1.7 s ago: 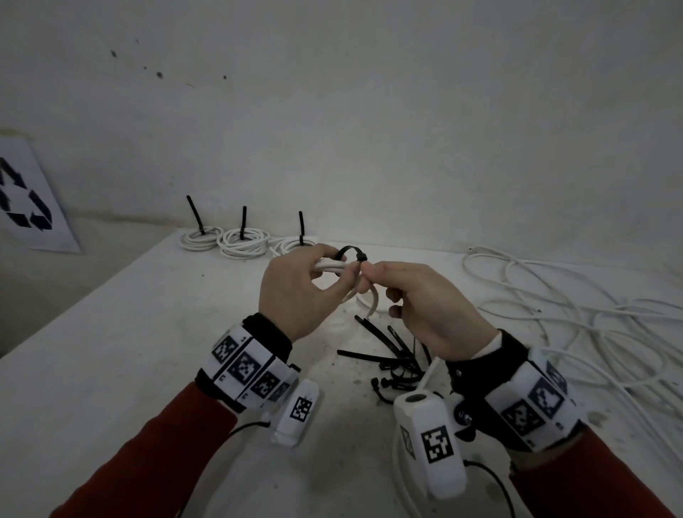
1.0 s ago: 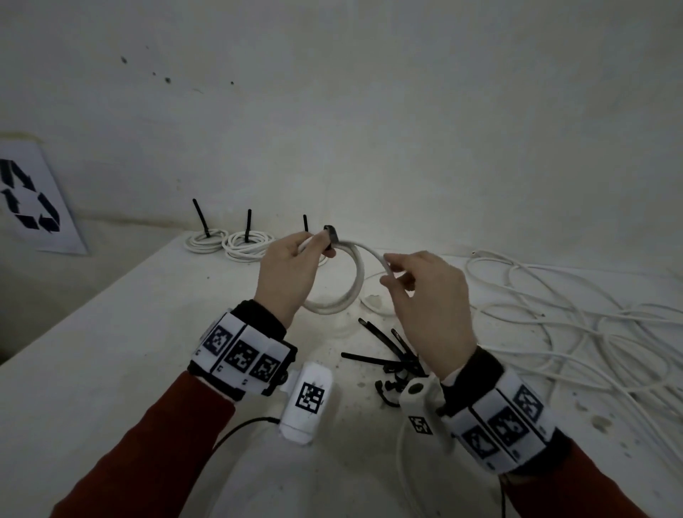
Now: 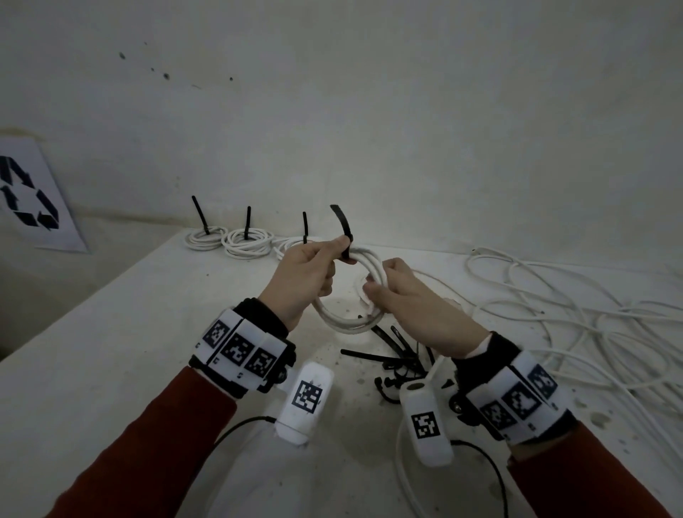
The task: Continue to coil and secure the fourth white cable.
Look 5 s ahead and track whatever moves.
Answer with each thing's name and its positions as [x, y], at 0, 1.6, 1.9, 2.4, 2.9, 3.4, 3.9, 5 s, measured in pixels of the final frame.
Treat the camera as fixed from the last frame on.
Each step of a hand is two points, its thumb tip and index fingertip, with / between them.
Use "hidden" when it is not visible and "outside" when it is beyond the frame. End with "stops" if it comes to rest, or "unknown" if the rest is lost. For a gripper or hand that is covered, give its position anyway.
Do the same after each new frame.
white cable: [350, 289] [357, 263] [368, 265] [354, 262] stops
black zip tie: [345, 230] [356, 227] [357, 220] [359, 237] stops
white cable: [435, 282] [435, 282] [435, 282] [433, 282] [451, 213] [387, 260] [318, 211] [423, 143]
left hand: [345, 234]/[354, 262] [352, 271]/[340, 261] [361, 260]/[373, 256] [419, 293]/[410, 306] [462, 95]/[458, 135] [203, 25]/[229, 35] outside [295, 137]/[316, 131]
right hand: [363, 281]/[367, 298] [374, 258]/[378, 255] [408, 268]/[392, 273] [424, 289]/[422, 295] [439, 243]/[439, 170] [490, 262]/[491, 281] [341, 346]/[348, 272] [455, 188]/[459, 214]

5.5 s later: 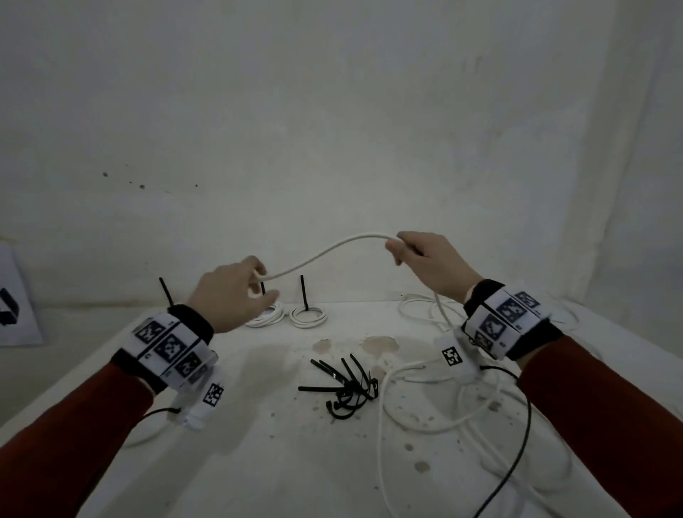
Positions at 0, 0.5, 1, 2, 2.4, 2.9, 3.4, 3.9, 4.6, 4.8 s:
white cable: [329, 248] [314, 237] [306, 286] [357, 291] [329, 307] [299, 300] [325, 299] [385, 204] [318, 288] [311, 288]
left hand: [282, 291]/[263, 278] [251, 221]/[244, 226] [239, 237]/[235, 237] [281, 322]/[317, 303] [280, 344]/[304, 329] [297, 298]/[305, 312] [290, 275]/[301, 290] [253, 278]/[258, 279] [269, 289]/[267, 288] [275, 264]/[280, 264]
right hand: [387, 239]/[399, 264] [376, 263]/[377, 278] [391, 328]/[380, 335] [416, 237]/[402, 226] [314, 309]/[321, 328] [315, 293]/[306, 331] [344, 265]/[338, 303] [457, 188]/[450, 183] [315, 285]/[315, 321] [316, 267]/[336, 317]

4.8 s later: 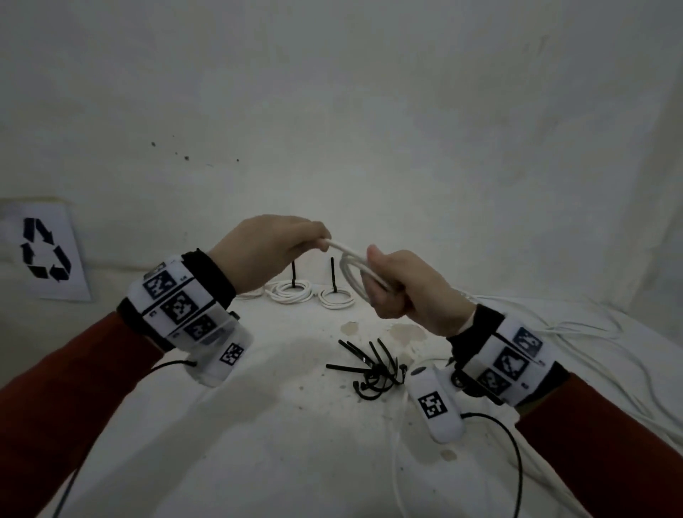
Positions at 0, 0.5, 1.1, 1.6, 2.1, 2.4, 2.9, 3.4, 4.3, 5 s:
white cable: [357, 267] [446, 207] [385, 261] [358, 279] [354, 300] [343, 315] [357, 326] [328, 341] [320, 314] [339, 315]
black zip tie: hidden hidden hidden hidden hidden hidden hidden hidden [375, 353] [339, 308]
left hand: [324, 240]/[327, 241] [300, 293]/[343, 257] [308, 279]/[330, 280] [337, 245]/[359, 254] [349, 254]/[347, 288] [342, 249]/[340, 292] [351, 286]/[354, 310] [319, 305]/[317, 326] [313, 291]/[307, 299] [332, 282]/[326, 303]
right hand: [365, 246]/[383, 297] [506, 190]/[509, 222] [369, 272]/[377, 291] [385, 226]/[393, 291] [377, 248]/[365, 281] [351, 285]/[362, 291] [373, 279]/[367, 303] [353, 313]/[346, 331] [367, 337]/[372, 343] [352, 301]/[350, 300]

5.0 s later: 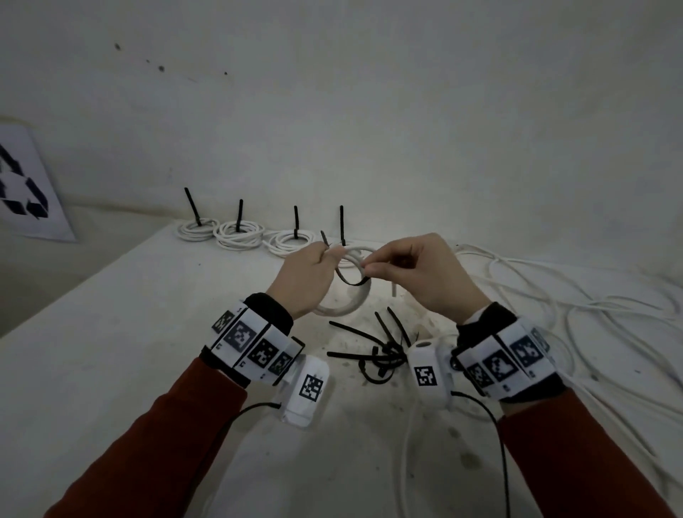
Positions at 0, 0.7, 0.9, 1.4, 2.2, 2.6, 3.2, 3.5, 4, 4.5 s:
white cable: [346, 282] [372, 306] [373, 314] [376, 307] [374, 303] [369, 297] [350, 248] [347, 249] [329, 275] [336, 274]
black zip tie: [347, 276] [384, 266] [387, 268] [392, 250] [377, 255] [374, 248] [363, 235] [364, 235] [342, 248] [336, 230]
left hand: [339, 240]/[330, 266] [392, 271]/[376, 289] [394, 270]/[385, 300] [390, 277]/[390, 287] [379, 251]/[379, 284] [370, 246]/[372, 273] [364, 242]/[352, 240] [364, 246]/[353, 240] [336, 235]/[338, 255] [334, 231]/[339, 253]
right hand: [363, 268]/[361, 266] [386, 250]/[383, 252] [383, 251]/[382, 249] [389, 246]/[397, 242] [386, 250]/[386, 243] [378, 250]/[385, 224] [393, 228]/[389, 255] [372, 252]/[368, 270] [342, 266]/[337, 276] [375, 260]/[373, 253]

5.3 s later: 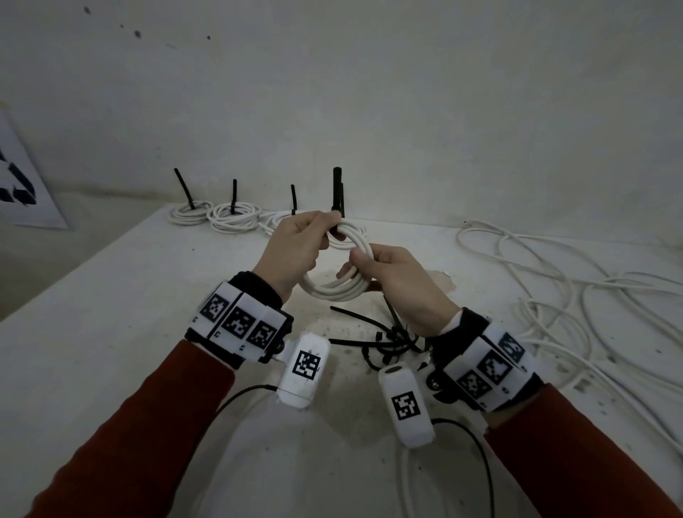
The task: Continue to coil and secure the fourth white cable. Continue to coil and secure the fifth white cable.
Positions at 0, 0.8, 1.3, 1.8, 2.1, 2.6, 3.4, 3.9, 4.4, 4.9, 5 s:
white cable: [337, 262] [360, 264] [371, 260] [382, 265] [395, 238] [399, 240] [399, 248] stops
black zip tie: [337, 200] [364, 205] [376, 201] [394, 214] [398, 196] [400, 211] [401, 217] stops
white cable: [406, 465] [406, 465] [406, 465] [406, 465] [406, 465] [406, 465] [586, 380] hidden hidden outside outside
left hand: [334, 210]/[342, 236] [326, 240]/[341, 236] [350, 255]/[352, 249] [363, 261]/[365, 254] [383, 236]/[365, 235] [393, 248]/[372, 243] [491, 331]/[481, 328] [510, 244]/[507, 266] [419, 13]/[433, 42] outside [201, 11]/[234, 1]
right hand: [352, 249]/[341, 272] [369, 262]/[370, 270] [388, 251]/[381, 263] [392, 270]/[386, 268] [406, 247]/[412, 248] [412, 244]/[423, 236] [503, 351]/[496, 334] [544, 246]/[565, 260] [570, 214]/[566, 247] [593, 197]/[593, 243] [604, 178]/[594, 196]

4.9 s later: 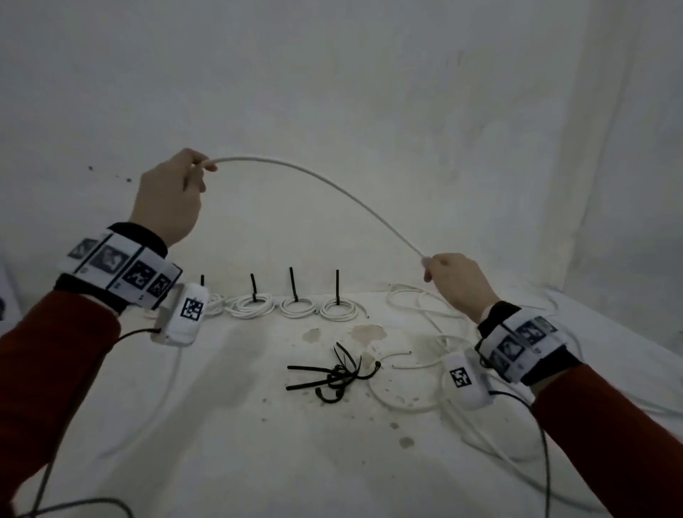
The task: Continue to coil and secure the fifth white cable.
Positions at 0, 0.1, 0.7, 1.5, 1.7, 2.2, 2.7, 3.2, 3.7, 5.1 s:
white cable: [326, 182] [335, 174] [297, 201] [352, 252] [318, 276] [284, 259] [296, 229] [344, 206] [299, 273] [294, 246]
left hand: [196, 166]/[211, 169] [199, 188]/[216, 181] [227, 201]/[216, 206] [255, 281]/[289, 272] [253, 271]/[279, 269] [246, 245]/[264, 242] [254, 222]/[274, 212] [227, 301]/[273, 270] [228, 268]/[260, 265] [271, 293]/[282, 300]
right hand: [428, 257]/[433, 282] [429, 247]/[423, 257] [392, 230]/[389, 250] [359, 190]/[350, 194] [323, 252]/[325, 259] [310, 264]/[307, 293] [338, 223]/[354, 263] [430, 161]/[419, 165] [295, 279]/[304, 308] [284, 263]/[293, 283]

